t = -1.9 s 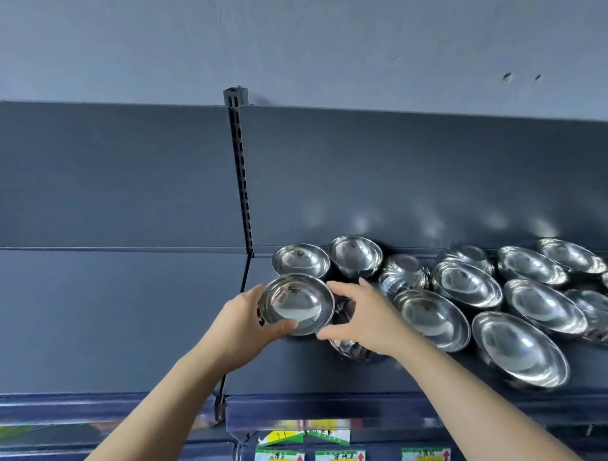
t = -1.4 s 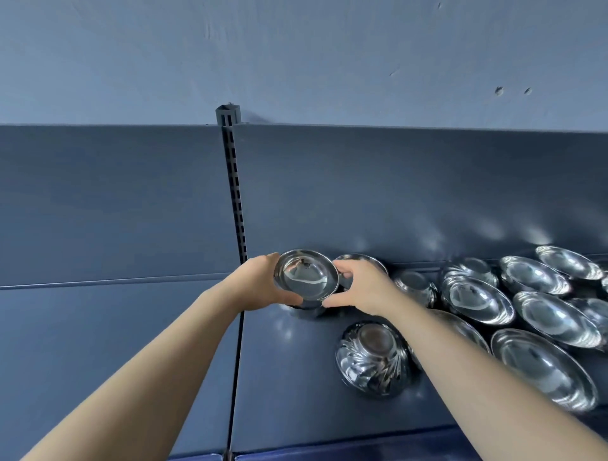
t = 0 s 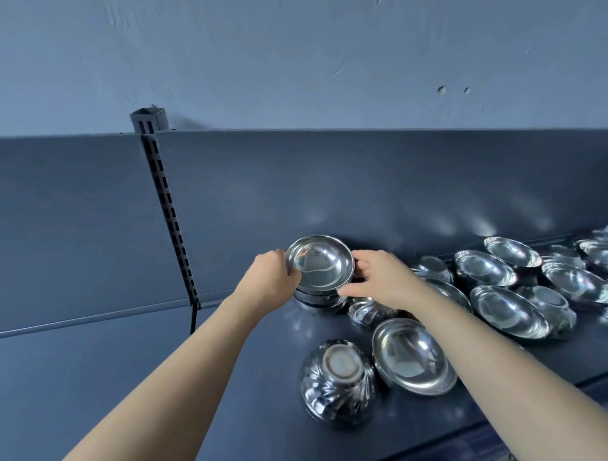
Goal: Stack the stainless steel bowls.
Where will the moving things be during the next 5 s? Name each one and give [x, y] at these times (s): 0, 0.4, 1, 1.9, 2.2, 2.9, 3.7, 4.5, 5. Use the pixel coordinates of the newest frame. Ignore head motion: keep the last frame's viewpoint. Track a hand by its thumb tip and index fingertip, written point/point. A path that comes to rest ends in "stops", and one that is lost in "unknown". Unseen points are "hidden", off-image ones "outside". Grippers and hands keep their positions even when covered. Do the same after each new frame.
stainless steel bowl: [320, 263] [318, 273] [326, 261] [416, 324] [415, 325] [413, 316] [423, 319] [410, 313] hidden
stainless steel bowl: [320, 293] [325, 300] [333, 291] [416, 370] [414, 369] [407, 357] [414, 355] [417, 354] hidden
stainless steel bowl: [320, 305] [320, 305] [335, 301] [416, 383] [413, 385] [405, 372] [408, 367] [420, 366] hidden
left hand: [290, 267]/[283, 275] [318, 283]/[298, 278] [317, 301]/[302, 273] [394, 371]/[378, 316] [393, 376]/[369, 284] [387, 373]/[387, 288] [455, 346]/[426, 301] outside/[600, 293] [578, 298]/[549, 286]
right hand: [336, 295]/[336, 274] [341, 304]/[340, 272] [350, 302]/[350, 273] [435, 381]/[445, 337] [446, 383]/[469, 324] [418, 378]/[453, 313] [489, 338]/[502, 312] outside [605, 309]/[602, 284]

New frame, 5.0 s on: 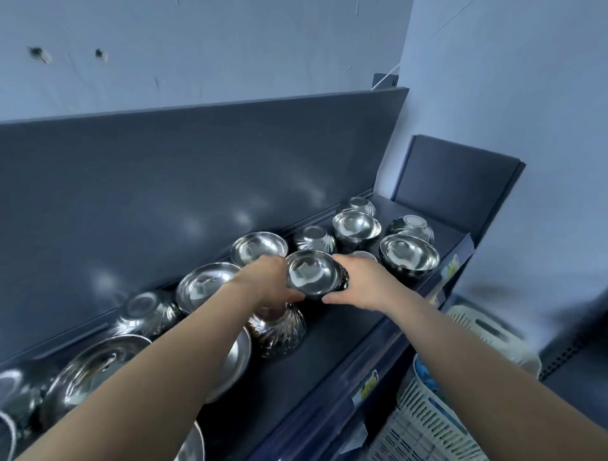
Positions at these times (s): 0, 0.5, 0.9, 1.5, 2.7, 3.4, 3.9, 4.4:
stainless steel bowl: [313, 274] [333, 227] [359, 209] [365, 215] [361, 231] stops
stainless steel bowl: [409, 257] [409, 257] [409, 257] [409, 257] [376, 196] [382, 195] stops
stainless steel bowl: [362, 257] [362, 257] [362, 257] [362, 257] [362, 257] [362, 257] [365, 274] [373, 222]
left hand: [303, 295]/[280, 287] [329, 249]/[319, 230] [353, 224]/[343, 208] [375, 224]/[359, 208] [354, 225]/[343, 211] [355, 233]/[341, 219] [354, 293]/[342, 268] [371, 226]/[360, 215]
right hand: [322, 302]/[326, 270] [342, 258]/[348, 218] [364, 231]/[364, 203] [389, 240]/[396, 210] [372, 229]/[367, 198] [380, 237]/[384, 205] [377, 298]/[379, 273] [391, 244]/[392, 215]

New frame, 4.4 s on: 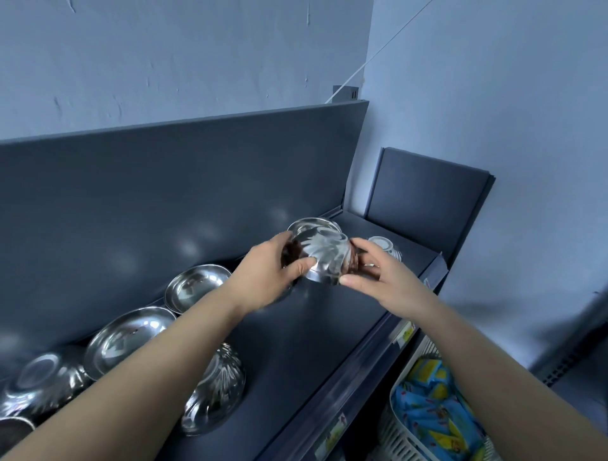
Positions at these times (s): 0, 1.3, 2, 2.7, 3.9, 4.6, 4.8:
stainless steel bowl: [321, 255] [316, 235] [311, 225] stops
stainless steel bowl: [383, 248] [383, 248] [377, 249] [370, 255] [303, 313] [309, 317] [309, 317]
left hand: [316, 262]/[306, 248] [298, 215]/[282, 229] [326, 266]/[309, 210] [329, 275]/[316, 231] [267, 295]/[266, 308] [323, 239]/[304, 211] [334, 237]/[302, 207]
right hand: [340, 282]/[345, 245] [343, 224]/[347, 231] [365, 273]/[374, 231] [360, 271]/[361, 231] [329, 291]/[323, 298] [349, 242]/[346, 228] [340, 237]/[337, 225]

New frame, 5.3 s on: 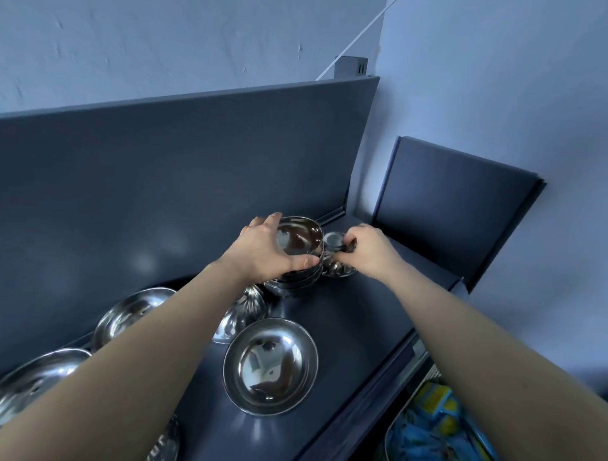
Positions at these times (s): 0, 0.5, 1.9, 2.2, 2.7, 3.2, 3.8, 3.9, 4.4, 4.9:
stainless steel bowl: [337, 254] [347, 260] [264, 347] [266, 357] [283, 351] stops
stainless steel bowl: [241, 314] [241, 314] [241, 314] [241, 314] [241, 314] [241, 314] [216, 308] [219, 307] [207, 290] [198, 287]
left hand: [318, 259]/[280, 210] [315, 264]/[277, 212] [209, 321]/[201, 345] [228, 329]/[209, 361] [228, 305]/[216, 314] [197, 337]/[184, 286] [225, 339]/[209, 294] [227, 337]/[213, 292] [214, 321]/[205, 259] [208, 331]/[177, 227]
right hand: [334, 258]/[346, 250] [333, 285]/[348, 237] [312, 335]/[325, 362] [313, 346]/[326, 367] [296, 309]/[303, 278] [215, 326]/[242, 295] [233, 319]/[252, 308] [237, 314]/[258, 303] [223, 279]/[255, 279] [240, 284]/[236, 270]

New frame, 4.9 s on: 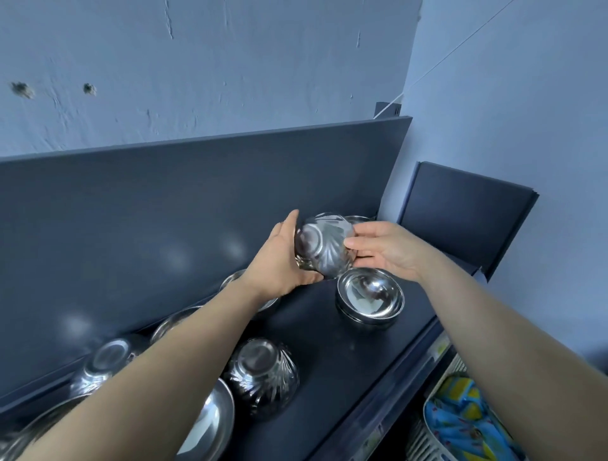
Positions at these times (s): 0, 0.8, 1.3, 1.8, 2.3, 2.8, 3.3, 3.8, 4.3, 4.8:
stainless steel bowl: [369, 321] [369, 321] [389, 310] [405, 292] stops
stainless steel bowl: [371, 295] [371, 295] [389, 301] [404, 284] stops
stainless steel bowl: [325, 244] [375, 289] [395, 279] [409, 262] [407, 271] stops
stainless steel bowl: [242, 288] [242, 288] [242, 288] [242, 288] [242, 288] [253, 288] [330, 256] [408, 243] [406, 253] [407, 252]
left hand: [323, 279]/[295, 212] [359, 298]/[350, 282] [378, 304]/[373, 282] [393, 289]/[383, 271] [334, 281]/[318, 274] [267, 315]/[230, 301] [325, 288]/[314, 262] [406, 264]/[394, 241] [387, 262]/[378, 247] [234, 306]/[210, 289]
right hand: [344, 248]/[336, 240] [397, 305]/[381, 287] [406, 312]/[407, 282] [417, 294]/[422, 260] [362, 277]/[369, 238] [274, 308]/[282, 268] [346, 286]/[346, 245] [424, 271]/[423, 244] [412, 266]/[417, 242] [269, 306]/[275, 272]

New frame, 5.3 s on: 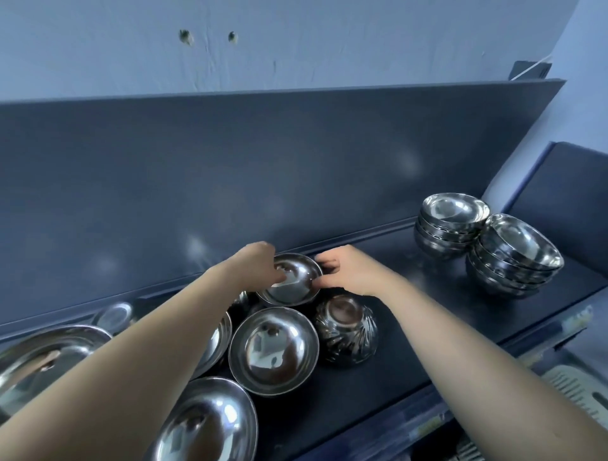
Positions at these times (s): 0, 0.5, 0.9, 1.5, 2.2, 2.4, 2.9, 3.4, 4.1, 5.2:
stainless steel bowl: [290, 279] [380, 250] [385, 247] [393, 266] stops
stainless steel bowl: [345, 328] [345, 328] [345, 328] [360, 337] [395, 246] [395, 234] [397, 239] [398, 251] stops
stainless steel bowl: [274, 350] [274, 350] [274, 350] [274, 350] [274, 350] [274, 350] [274, 350] [277, 349] [342, 264] [374, 229]
left hand: [284, 271]/[269, 268] [355, 244]/[351, 244] [361, 245]/[351, 244] [341, 367]/[323, 333] [380, 264]/[364, 211] [371, 240]/[372, 222] [354, 257]/[356, 245] [275, 318]/[268, 306] [298, 241]/[300, 251] [309, 230]/[298, 236]
right hand: [312, 286]/[303, 275] [402, 252]/[400, 252] [407, 252]/[414, 260] [386, 351]/[381, 337] [413, 254]/[405, 233] [409, 244]/[394, 230] [398, 260]/[382, 248] [325, 352]/[316, 302] [367, 299]/[356, 250] [358, 247]/[355, 218]

